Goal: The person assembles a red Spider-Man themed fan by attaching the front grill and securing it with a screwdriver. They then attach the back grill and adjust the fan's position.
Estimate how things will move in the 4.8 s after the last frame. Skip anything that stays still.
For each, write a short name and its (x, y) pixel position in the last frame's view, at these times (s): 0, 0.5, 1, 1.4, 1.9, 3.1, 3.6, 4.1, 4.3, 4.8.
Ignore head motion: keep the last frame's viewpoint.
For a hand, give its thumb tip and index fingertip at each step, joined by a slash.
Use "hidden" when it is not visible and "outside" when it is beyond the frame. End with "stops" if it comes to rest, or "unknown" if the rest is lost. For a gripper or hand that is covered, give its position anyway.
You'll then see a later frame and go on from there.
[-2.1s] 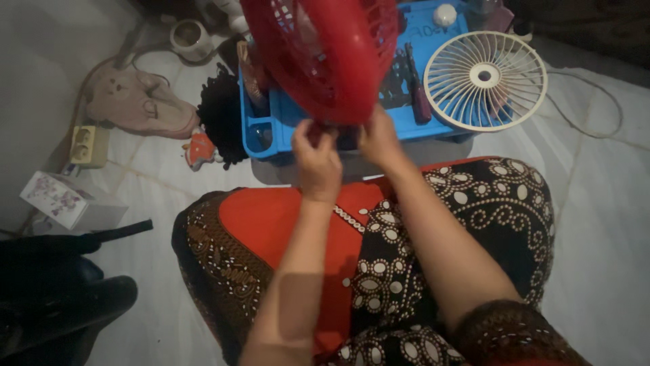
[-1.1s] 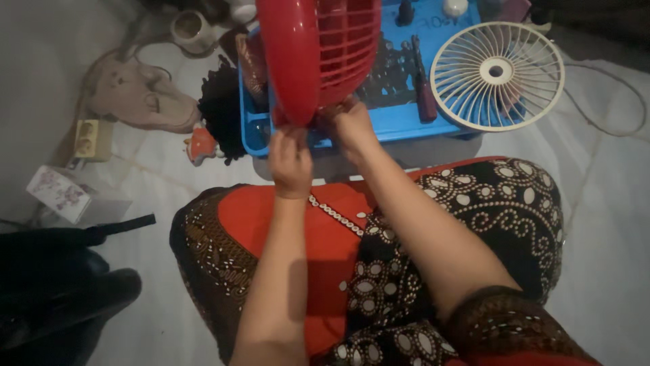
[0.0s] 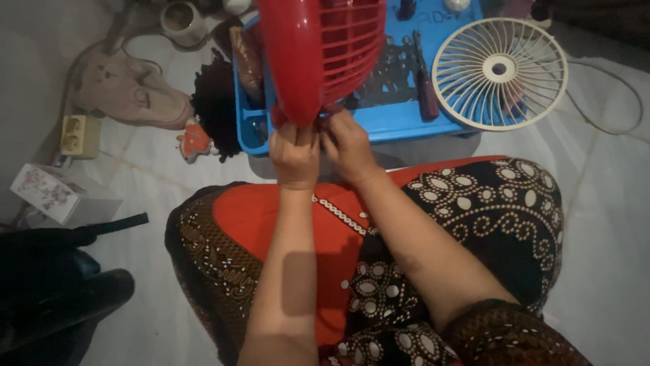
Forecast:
red Spider-Man fan: (319, 53) (320, 53) (319, 52) (318, 54) (318, 54) (328, 33) (322, 28) (320, 9) (350, 6) outside
left hand: (313, 127)/(310, 114) (313, 131)/(310, 112) (310, 128)/(310, 116) (312, 126)/(311, 118) (317, 129)/(312, 116) (320, 153)/(314, 149) (342, 159)/(336, 152) (340, 148)/(331, 121) (313, 136)/(290, 114) (266, 80)/(218, 57)
right hand: (323, 130)/(324, 121) (324, 134)/(324, 123) (327, 119)/(325, 106) (327, 120)/(319, 110) (326, 121)/(315, 105) (361, 66)/(351, 65) (376, 70)/(366, 65) (346, 98)/(371, 76) (395, 80)/(406, 59) (442, 14)/outside

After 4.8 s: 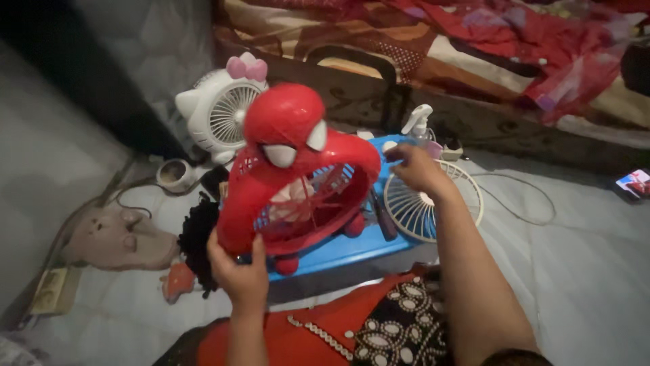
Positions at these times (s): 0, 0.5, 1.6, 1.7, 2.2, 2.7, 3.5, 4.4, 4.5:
small black plastic centre piece: hidden hidden (334, 254) (334, 255) (337, 252) (340, 232) (325, 227) stops
left hand: (260, 237)/(221, 225) (265, 251)/(217, 237) (328, 258)/(324, 246) (326, 257)/(323, 247) (325, 261)/(322, 251) (298, 257)/(287, 247) (317, 238)/(304, 221) (315, 235)/(317, 218) (316, 235)/(318, 218)
right hand: (387, 173)/(384, 156) (358, 162)/(361, 149) (403, 198)/(393, 196) (391, 228)/(381, 221) (345, 261)/(337, 241) (342, 242)/(343, 237) (327, 240)/(327, 231) (333, 237)/(334, 221) (334, 229)/(338, 217)

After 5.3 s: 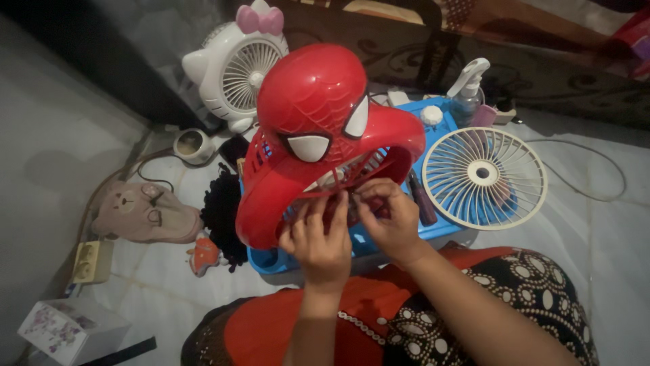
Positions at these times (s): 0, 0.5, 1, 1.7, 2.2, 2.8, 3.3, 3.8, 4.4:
dark-handled screwdriver: (420, 199) (420, 199) (418, 184) (477, 234) (412, 240) (409, 238) (405, 241) (403, 242) (398, 240)
right hand: (359, 201)/(367, 194) (356, 190)/(370, 176) (417, 200)/(419, 181) (473, 241)/(467, 218) (416, 260)/(427, 241) (410, 256)/(424, 239) (402, 257)/(417, 225) (402, 257)/(414, 229) (403, 258)/(415, 239)

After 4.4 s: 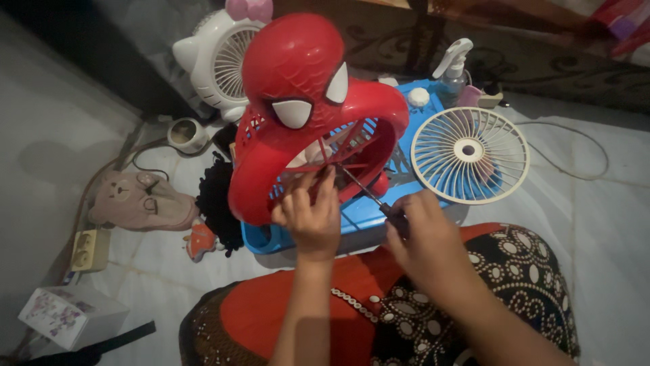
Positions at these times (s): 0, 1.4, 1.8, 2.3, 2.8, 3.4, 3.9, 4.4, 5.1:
right hand: (388, 225)/(399, 207) (379, 223)/(396, 194) (387, 215)/(393, 200) (384, 218)/(394, 200) (388, 217)/(400, 192) (386, 218)/(398, 195) (385, 220)/(400, 191) stops

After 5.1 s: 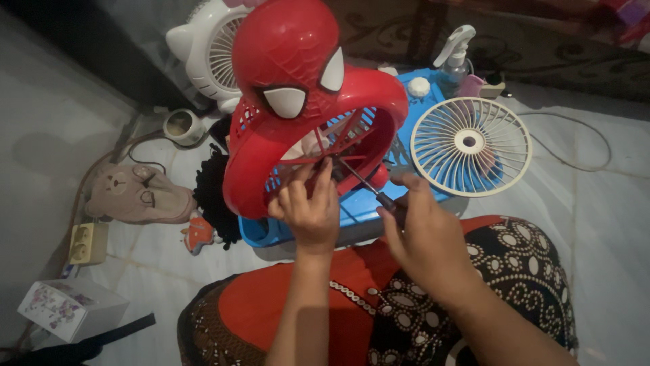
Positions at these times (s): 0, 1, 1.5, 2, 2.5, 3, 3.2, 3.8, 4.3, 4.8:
red Spider-Man fan: (312, 122) (314, 121) (314, 120) (316, 116) (316, 146) stops
dark-handled screwdriver: (380, 195) (375, 195) (426, 89) (423, 139) (419, 201) (378, 231) (362, 256) (365, 248) stops
left hand: (324, 173)/(328, 161) (327, 172)/(330, 157) (332, 177)/(314, 165) (328, 176)/(313, 166) (374, 225)/(378, 217) (325, 218)/(327, 212) (308, 215)/(312, 205) (313, 215)/(318, 208) (312, 216)/(318, 209) (317, 218)/(325, 207)
right hand: (382, 211)/(397, 179) (386, 206)/(384, 171) (412, 111)/(424, 98) (401, 105)/(403, 101) (391, 225)/(408, 211) (372, 254)/(379, 237) (373, 270)/(369, 251) (375, 264)/(371, 242) stops

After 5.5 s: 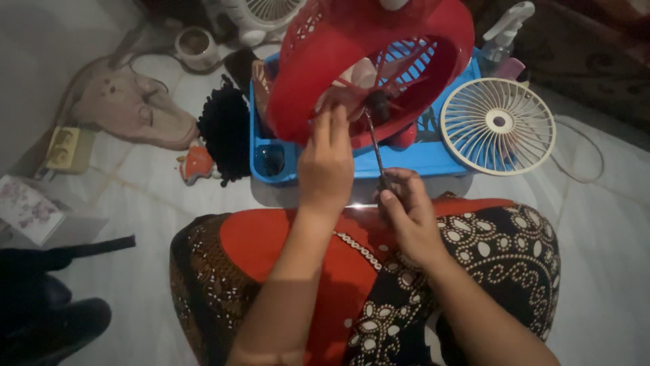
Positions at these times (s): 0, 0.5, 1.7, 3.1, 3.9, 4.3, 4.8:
dark-handled screwdriver: (381, 168) (379, 165) (393, 160) (438, 154) (391, 190) (392, 191) (385, 185)
left hand: (342, 130)/(338, 102) (352, 124)/(345, 107) (357, 130)/(350, 107) (378, 146)/(379, 137) (350, 146)/(352, 134) (348, 144)/(354, 135) (355, 133)/(354, 131)
right hand: (385, 194)/(386, 174) (381, 190)/(384, 168) (399, 184)/(403, 173) (442, 181)/(438, 161) (400, 215)/(398, 198) (400, 214)/(399, 195) (390, 207)/(387, 192)

